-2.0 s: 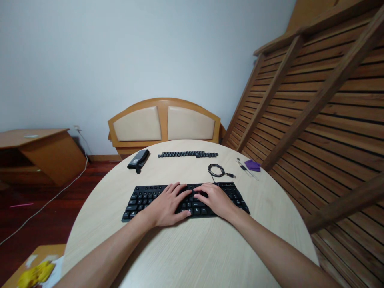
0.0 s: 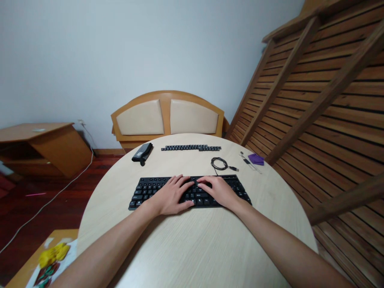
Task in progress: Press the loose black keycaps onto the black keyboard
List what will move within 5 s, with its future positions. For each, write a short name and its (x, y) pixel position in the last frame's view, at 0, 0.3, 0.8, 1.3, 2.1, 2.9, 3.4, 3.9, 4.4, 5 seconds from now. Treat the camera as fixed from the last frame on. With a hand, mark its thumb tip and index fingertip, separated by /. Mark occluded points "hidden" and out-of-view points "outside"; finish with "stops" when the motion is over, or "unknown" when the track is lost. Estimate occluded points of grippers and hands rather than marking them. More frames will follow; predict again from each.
black keycap: (200, 150) (200, 150) (200, 150) (200, 150) (200, 150) (200, 150) (200, 149) (197, 156) (200, 171) (198, 181)
right hand: (199, 185)/(195, 182) (198, 186)/(194, 183) (201, 186)/(195, 181) (199, 186)/(197, 185) (198, 186)/(197, 187) (206, 162)/(206, 160) (202, 156)/(199, 148) (199, 158)/(196, 156) (202, 173)/(197, 170) (200, 184)/(195, 181)

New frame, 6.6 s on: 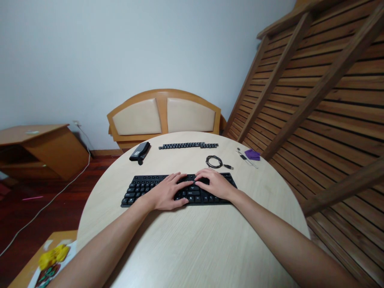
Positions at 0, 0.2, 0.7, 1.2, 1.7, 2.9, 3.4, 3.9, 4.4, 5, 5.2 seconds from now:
black keyboard: (180, 189) (180, 189) (180, 189) (180, 189) (183, 189) (183, 189) (170, 193) stops
black keycap: (202, 147) (202, 147) (202, 147) (202, 147) (202, 147) (202, 153) (198, 176) (196, 181) (192, 184) stops
right hand: (197, 182)/(195, 182) (196, 184)/(196, 183) (196, 184)/(196, 184) (196, 185)/(197, 185) (202, 166)/(200, 161) (204, 155)/(200, 154) (200, 177)/(196, 176) (198, 185)/(194, 180) (194, 186)/(192, 184) stops

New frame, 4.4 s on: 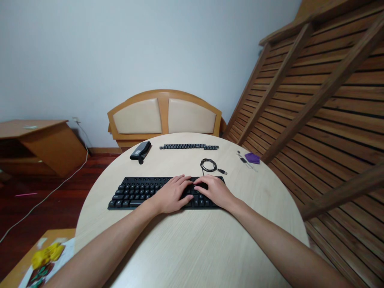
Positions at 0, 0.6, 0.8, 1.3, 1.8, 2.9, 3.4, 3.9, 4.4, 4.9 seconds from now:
left hand: (192, 198)/(194, 185) (189, 193)/(194, 186) (189, 192)/(194, 186) (190, 193)/(194, 185) (195, 209)/(197, 187) (196, 215)/(195, 186) (198, 201)/(197, 189) (194, 188)/(194, 191) stops
right hand: (195, 187)/(193, 185) (196, 187)/(193, 186) (196, 188)/(194, 187) (199, 185)/(196, 183) (204, 180)/(202, 176) (204, 180)/(202, 178) (204, 180)/(202, 177) (203, 182)/(201, 179) stops

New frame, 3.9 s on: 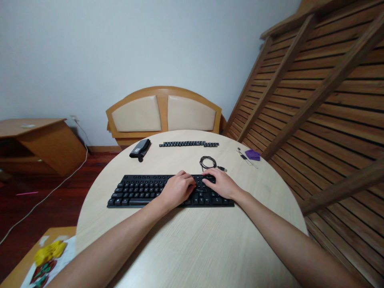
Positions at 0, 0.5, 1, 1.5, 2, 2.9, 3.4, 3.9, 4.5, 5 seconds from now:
black keycap: (205, 146) (205, 146) (205, 146) (205, 146) (205, 146) (202, 154) (198, 182) (200, 184) (200, 185) (199, 187)
right hand: (204, 179)/(202, 176) (203, 182)/(201, 177) (203, 182)/(201, 177) (203, 180)/(201, 177) (209, 151)/(208, 150) (204, 155)/(204, 155) (200, 182)/(198, 180) (201, 185)/(199, 184) stops

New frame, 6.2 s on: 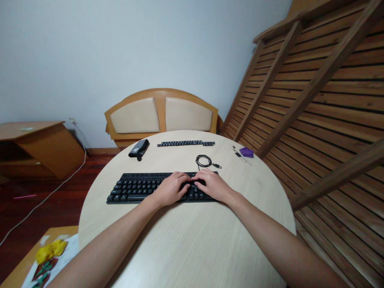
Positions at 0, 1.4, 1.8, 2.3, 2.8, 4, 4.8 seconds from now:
black keycap: (204, 145) (204, 145) (204, 145) (204, 145) (204, 144) (198, 178) (198, 179)
right hand: (196, 182)/(192, 181) (195, 182)/(195, 183) (204, 158)/(204, 160) (208, 148)/(206, 143) (206, 148)/(204, 147) (199, 180)/(197, 179) (199, 180)/(197, 179)

